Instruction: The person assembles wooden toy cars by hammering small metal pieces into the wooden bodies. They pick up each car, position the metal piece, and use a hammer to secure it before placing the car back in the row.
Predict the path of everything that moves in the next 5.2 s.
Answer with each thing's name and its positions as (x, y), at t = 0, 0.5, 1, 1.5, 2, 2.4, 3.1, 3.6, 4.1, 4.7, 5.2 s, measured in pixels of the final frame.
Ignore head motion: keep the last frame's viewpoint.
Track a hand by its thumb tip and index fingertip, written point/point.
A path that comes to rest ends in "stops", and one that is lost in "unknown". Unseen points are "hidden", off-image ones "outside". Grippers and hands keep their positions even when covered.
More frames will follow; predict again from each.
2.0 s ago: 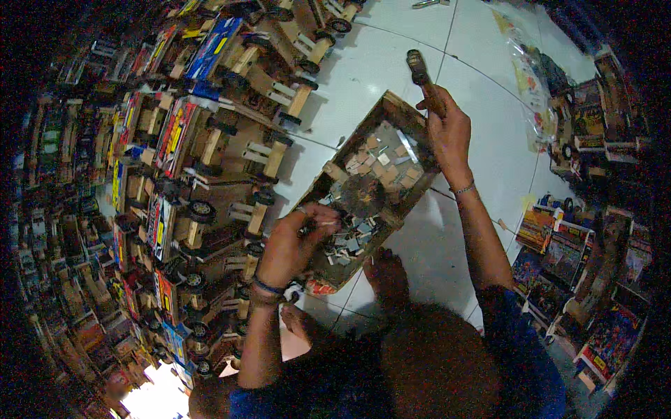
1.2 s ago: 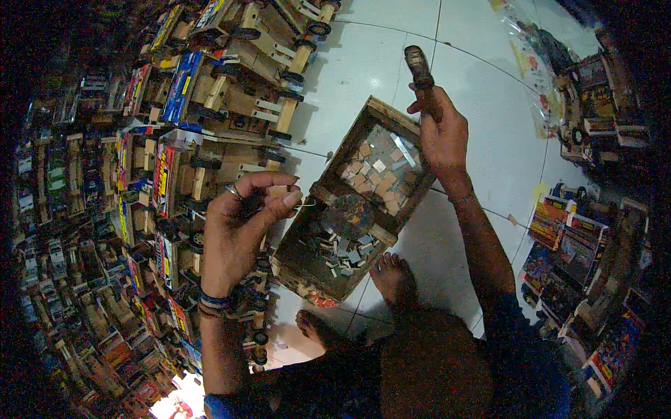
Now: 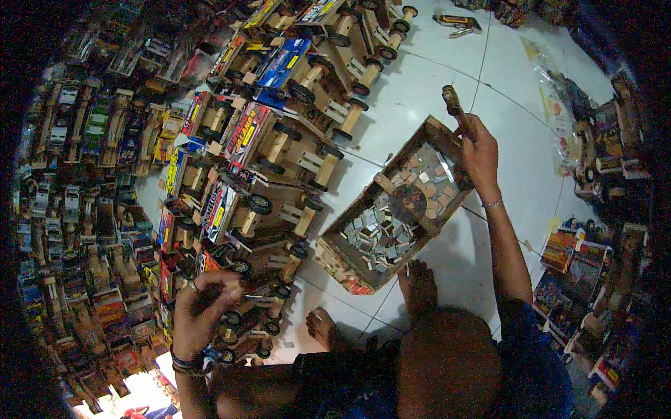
ball-peen hammer with wooden handle: (459, 115) (457, 111) (450, 119) (442, 126) (439, 126) (436, 126) (431, 124) (430, 124) (441, 123) stops
small tan wooden square: (288, 246) (302, 262) (362, 207) (392, 197) hidden hidden hidden hidden hidden hidden hidden
left hand: (235, 293)/(231, 276) (290, 259)/(295, 239) (359, 209)/(362, 198) (389, 199)/(392, 188) (417, 180)/(423, 168) (420, 188)/(425, 190) (415, 179)/(417, 176) (411, 196)/(414, 187) (427, 163)/(422, 165) (371, 243)/(374, 241) (378, 240)/(381, 233)

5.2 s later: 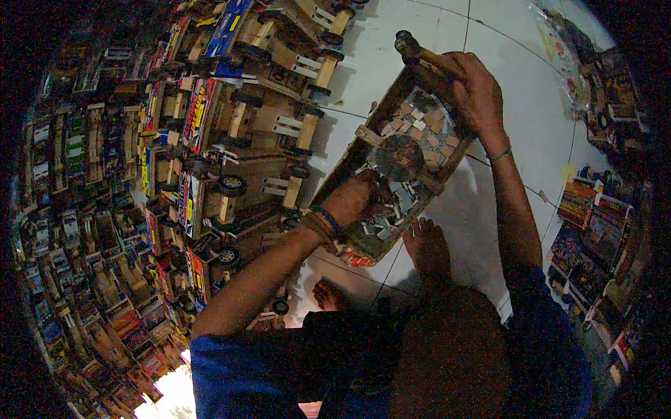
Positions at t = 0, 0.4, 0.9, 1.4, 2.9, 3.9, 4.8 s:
ball-peen hammer with wooden handle: (428, 57) (426, 58) (426, 59) (425, 60) (427, 59) (438, 50) (453, 61)
left hand: (377, 201)/(379, 193) (381, 209)/(367, 188) (381, 216)/(366, 204) (377, 209)/(369, 190) (382, 205)/(389, 183) (385, 219)/(388, 201) (414, 149)/(418, 134)

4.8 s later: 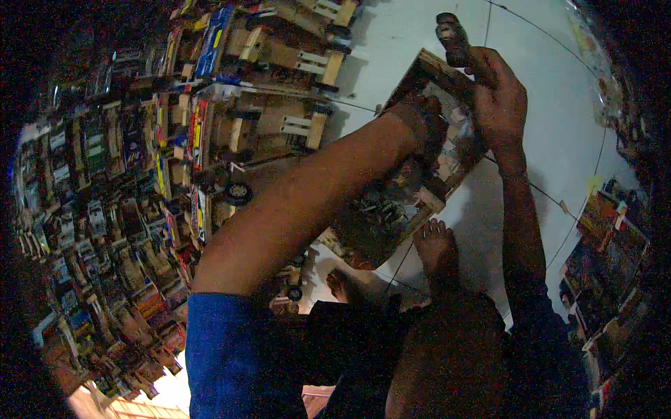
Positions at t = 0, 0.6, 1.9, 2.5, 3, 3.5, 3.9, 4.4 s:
ball-peen hammer with wooden handle: (468, 58) (471, 58) (456, 56) (460, 54) (463, 54) (452, 58) (444, 62) (447, 61)
handful of small wooden squares: hidden hidden (440, 117) (367, 234) (387, 216) hidden hidden hidden
left hand: (429, 146)/(434, 130) (451, 151)/(452, 139) (454, 141)/(450, 131) (361, 275)/(376, 242) (413, 146)/(424, 138) (426, 153)/(427, 148) (426, 163)/(425, 150) (426, 143)/(425, 122)

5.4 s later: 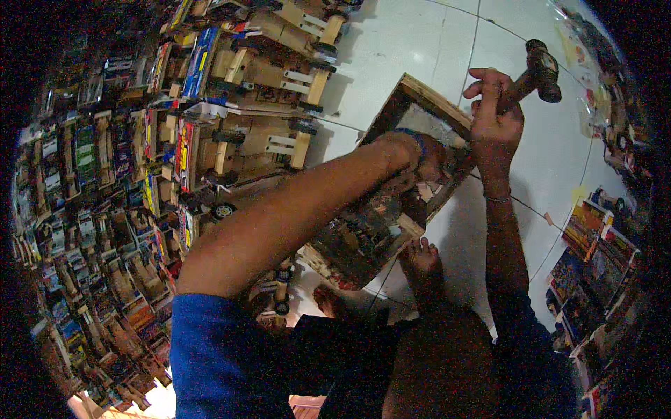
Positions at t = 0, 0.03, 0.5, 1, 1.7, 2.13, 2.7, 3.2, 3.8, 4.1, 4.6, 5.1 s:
ball-peen hammer with wooden handle: (523, 86) (524, 86) (520, 83) (517, 83) (511, 79) (506, 74) (500, 67) (500, 73) (508, 77) stops
handful of small wooden squares: hidden hidden (437, 168) (436, 174) (437, 175) (402, 156) (362, 246) hidden hidden hidden hidden hidden
left hand: (437, 186)/(433, 167) (437, 185)/(433, 167) (444, 186)/(433, 173) (427, 205)/(437, 171) (430, 200)/(431, 181) (408, 189)/(412, 175) (347, 260)/(365, 252) (435, 162)/(440, 148) (436, 177)/(445, 159) (439, 165)/(450, 144) (428, 180)/(441, 151) (418, 203)/(446, 172)
right hand: (486, 78)/(473, 74) (486, 77)/(474, 74) (484, 76)/(471, 74) (482, 78)/(468, 76) (480, 77)/(467, 75) stops

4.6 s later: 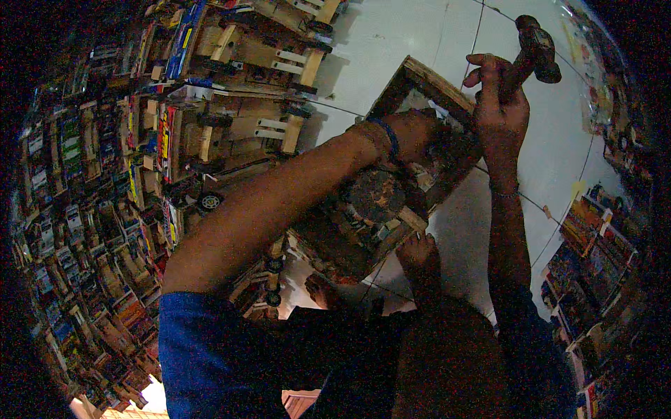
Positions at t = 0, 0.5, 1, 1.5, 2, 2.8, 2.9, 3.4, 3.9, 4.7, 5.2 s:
ball-peen hammer with wooden handle: (524, 64) (523, 66) (519, 67) (519, 65) (519, 66) (517, 68) (515, 68) (511, 68) (508, 67) (485, 52) (476, 50)
handful of small wooden squares: hidden hidden (433, 176) (434, 175) (432, 182) (432, 185) (426, 186) (423, 185) (422, 184) (340, 263) (399, 235)
left hand: (427, 168)/(440, 138) (416, 191)/(445, 160) (419, 193)/(443, 163) (428, 193)/(447, 168) (423, 195)/(440, 174) (427, 196)/(437, 172) (422, 195)/(439, 175) (413, 196)/(425, 177) (423, 199)/(430, 182) (352, 299)/(374, 255) (409, 186)/(386, 174)
right hand: (485, 62)/(473, 59) (485, 62)/(473, 58) (485, 62)/(470, 59) (484, 61)/(470, 59) (484, 62)/(470, 63) (482, 64)/(468, 63) (482, 63)/(468, 62) (480, 65)/(467, 64) (478, 65)/(465, 65) (467, 70)/(462, 66) (463, 74)/(463, 67)

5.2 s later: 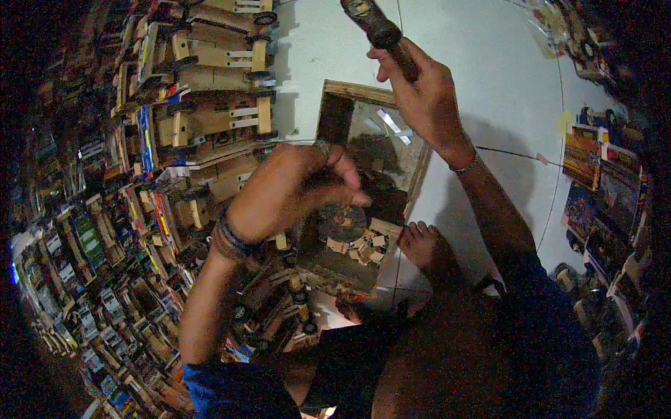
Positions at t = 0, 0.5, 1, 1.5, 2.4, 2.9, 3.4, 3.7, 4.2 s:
ball-peen hammer with wooden handle: (384, 37) (377, 40) (375, 42) (376, 43) (379, 42) (377, 46) stops
left hand: (365, 195)/(344, 191) (388, 184)/(381, 157) (392, 191)/(397, 174) (390, 185)/(396, 180) (382, 175)/(388, 163) (381, 172)/(386, 167) (377, 170)/(379, 167) (381, 172)/(383, 166) (374, 171)/(371, 160)

